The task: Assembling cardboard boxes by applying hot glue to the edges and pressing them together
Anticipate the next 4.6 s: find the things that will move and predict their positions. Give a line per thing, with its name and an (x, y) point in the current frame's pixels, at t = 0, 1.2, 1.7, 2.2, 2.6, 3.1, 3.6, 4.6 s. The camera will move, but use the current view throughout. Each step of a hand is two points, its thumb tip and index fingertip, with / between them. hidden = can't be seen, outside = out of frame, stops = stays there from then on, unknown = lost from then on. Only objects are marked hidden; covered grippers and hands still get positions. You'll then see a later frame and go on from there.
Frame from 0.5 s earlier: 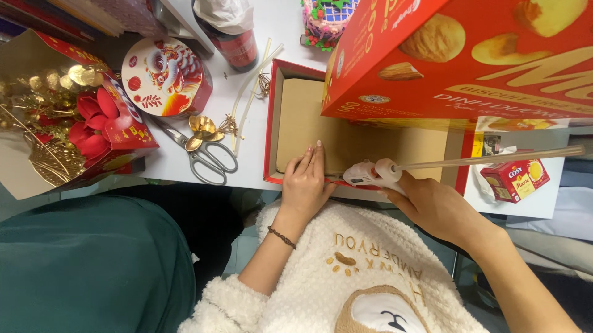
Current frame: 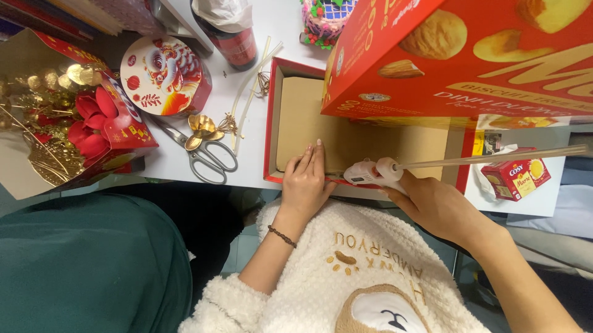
white hot glue gun: (375, 174) (383, 174) (396, 173) (411, 179) (420, 181) (425, 179) (459, 198) (521, 230)
left hand: (334, 184)/(322, 144) (330, 176)/(321, 144) (332, 176)/(321, 146) (332, 184)/(322, 145) (335, 184)/(326, 143) (334, 185)/(326, 137) (287, 205)/(284, 191) (176, 241)/(214, 249)
right hand: (388, 191)/(396, 179) (397, 194)/(409, 191) (406, 194)/(425, 207) (416, 200)/(420, 216) (422, 199)/(423, 217) (433, 195)/(433, 211) (482, 211)/(437, 221) (518, 249)/(485, 256)

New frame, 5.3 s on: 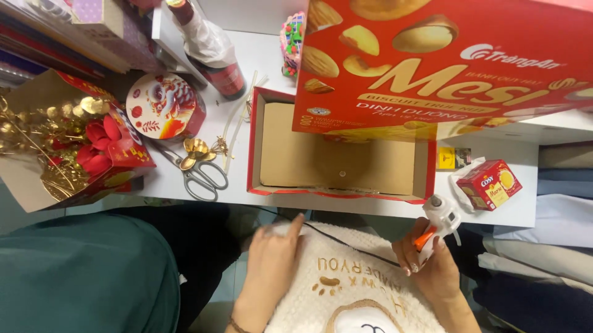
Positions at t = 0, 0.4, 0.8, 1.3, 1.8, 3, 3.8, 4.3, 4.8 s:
white hot glue gun: (438, 224) (423, 228) (451, 242) (429, 206) (430, 190) hidden hidden hidden hidden
large red Mesi biscuit box: (431, 67) (431, 67) (431, 67) (431, 67) (431, 67) (431, 67) (431, 67) (467, 29) (433, 52)
left hand: (299, 237)/(301, 215) (279, 256)/(267, 225) (280, 251)/(274, 220) (282, 233)/(242, 253) (292, 229)/(257, 247) (299, 204)/(307, 166) (308, 213)/(303, 173) (265, 125)/(244, 117) (260, 132)/(259, 121)
right hand: (436, 239)/(416, 245) (408, 249)/(407, 256) (444, 240)/(432, 244) (418, 200)/(409, 207) (407, 198)/(411, 197) (350, 206)/(351, 196) (363, 197)/(357, 191) (436, 141)/(443, 135) (425, 140)/(423, 136)

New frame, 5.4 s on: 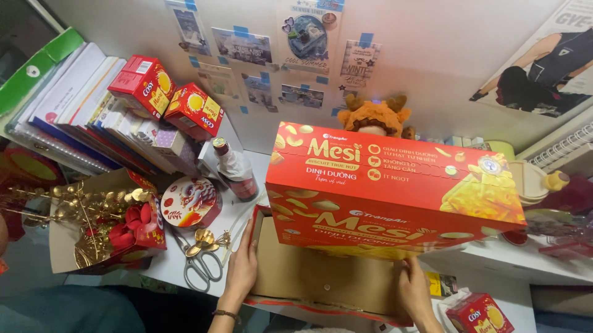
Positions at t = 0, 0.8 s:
left hand: (255, 244)/(251, 218) (254, 213)/(243, 211)
right hand: (406, 270)/(399, 260) (415, 257)/(406, 256)

